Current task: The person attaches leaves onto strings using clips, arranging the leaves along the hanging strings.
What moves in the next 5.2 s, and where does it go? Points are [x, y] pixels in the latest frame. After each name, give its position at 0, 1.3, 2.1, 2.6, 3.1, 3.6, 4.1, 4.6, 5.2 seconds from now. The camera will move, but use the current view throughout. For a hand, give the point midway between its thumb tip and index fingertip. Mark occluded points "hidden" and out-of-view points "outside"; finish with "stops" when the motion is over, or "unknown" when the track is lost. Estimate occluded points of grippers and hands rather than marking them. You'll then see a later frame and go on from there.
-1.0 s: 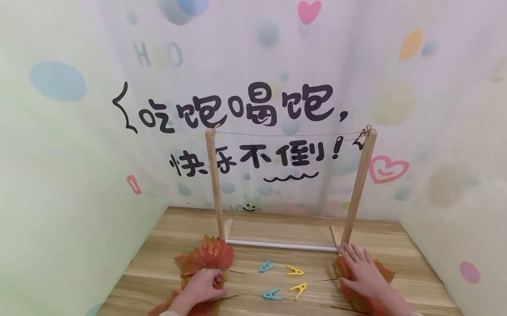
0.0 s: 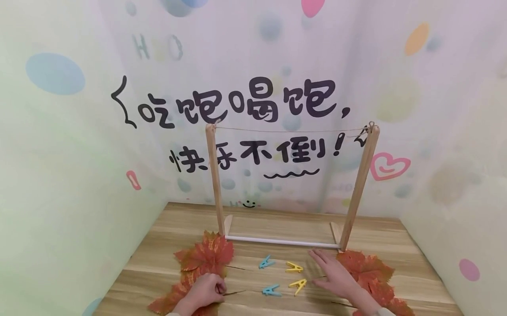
red-orange maple leaf: [181, 294] [188, 297] [196, 299] [195, 287] [200, 273] [215, 258] [230, 243] [237, 231] [241, 206]
blue plastic clip: [271, 291] [271, 291] [270, 291] [270, 291] [269, 288] [275, 276] [278, 259] [283, 244] [281, 220]
left hand: [226, 296] [224, 288] [222, 278] [221, 262] [224, 243] [229, 228] [233, 215] [238, 205] [240, 180]
right hand: [309, 265] [276, 283] [274, 289] [274, 291] [274, 287] [280, 275] [284, 258] [288, 243] [288, 219]

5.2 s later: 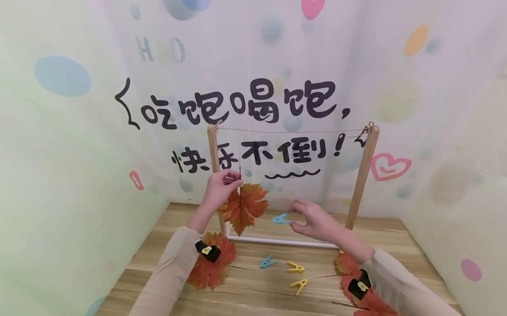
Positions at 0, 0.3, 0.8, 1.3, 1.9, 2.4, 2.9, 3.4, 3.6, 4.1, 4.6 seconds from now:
red-orange maple leaf: [242, 205] [245, 198] [245, 188] [243, 184] [245, 183] [244, 182] stops
blue plastic clip: [281, 219] [281, 212] [275, 193] [270, 183] [266, 163] [259, 140] [255, 129] [252, 124] [250, 125] stops
left hand: [241, 180] [245, 170] [244, 160] [242, 153] [243, 151] stops
right hand: [288, 219] [287, 211] [282, 193] [277, 182] [272, 162] [264, 138] [259, 128] [257, 123] [255, 123] stops

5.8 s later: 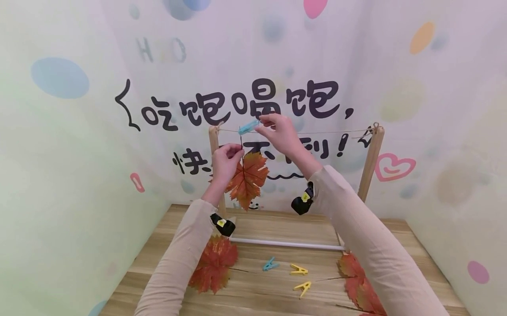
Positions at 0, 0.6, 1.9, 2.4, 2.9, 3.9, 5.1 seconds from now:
left hand: [243, 148] [242, 151] [240, 165] [241, 185] [242, 207] [235, 250] [241, 271]
right hand: [256, 123] [266, 137] [298, 188] [305, 203] [309, 218] [302, 248] [298, 265]

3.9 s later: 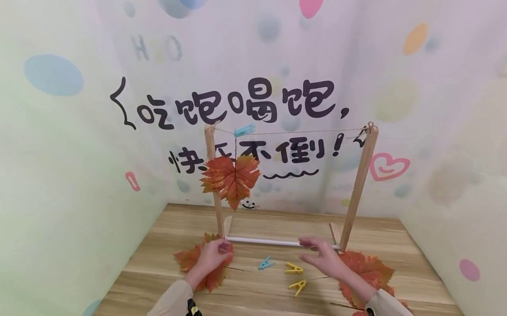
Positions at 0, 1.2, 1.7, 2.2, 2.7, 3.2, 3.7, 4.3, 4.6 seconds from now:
red-orange maple leaf: [203, 262] [203, 262] [204, 257] [201, 266] [208, 265] [207, 264] [205, 267] [218, 264] [226, 256]
blue plastic clip: [265, 263] [265, 263] [265, 263] [265, 263] [265, 263] [265, 263] [266, 263] [266, 275] [267, 276]
left hand: [231, 249] [236, 270] [235, 267] [229, 256] [223, 246] [218, 247] [216, 249] [222, 242] [229, 233]
right hand: [297, 247] [293, 264] [287, 265] [282, 265] [275, 260] [269, 261] [267, 263] [270, 276] [272, 276]

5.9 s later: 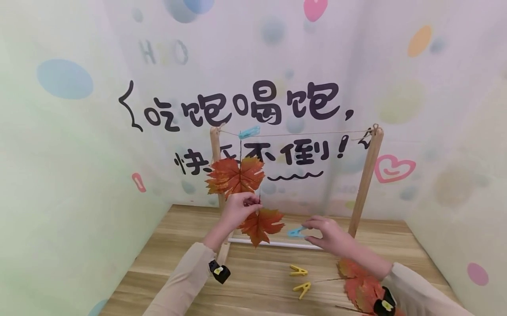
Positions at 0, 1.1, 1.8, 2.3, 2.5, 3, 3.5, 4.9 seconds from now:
red-orange maple leaf: [260, 223] [271, 203] [273, 188] [273, 186] [273, 184] stops
blue plastic clip: [296, 233] [304, 199] [308, 177] [307, 170] [304, 165] [294, 144] [291, 130] [284, 130]
left hand: [261, 204] [272, 173] [274, 158] [273, 156] [274, 153] stops
right hand: [302, 232] [310, 199] [312, 177] [311, 169] [307, 163] [300, 142] [295, 127] [290, 127]

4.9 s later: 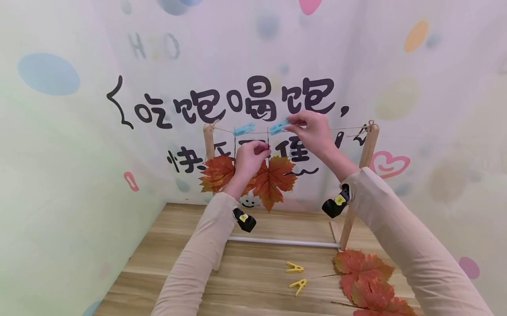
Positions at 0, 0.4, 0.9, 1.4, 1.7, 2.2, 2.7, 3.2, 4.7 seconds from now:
left hand: [270, 148] [269, 148] [269, 149] [268, 148] [269, 149] [267, 150] [264, 149] [262, 153] [293, 205]
right hand: [285, 124] [282, 122] [279, 125] [278, 122] [279, 122] [286, 127] [299, 136] [311, 152] [338, 220]

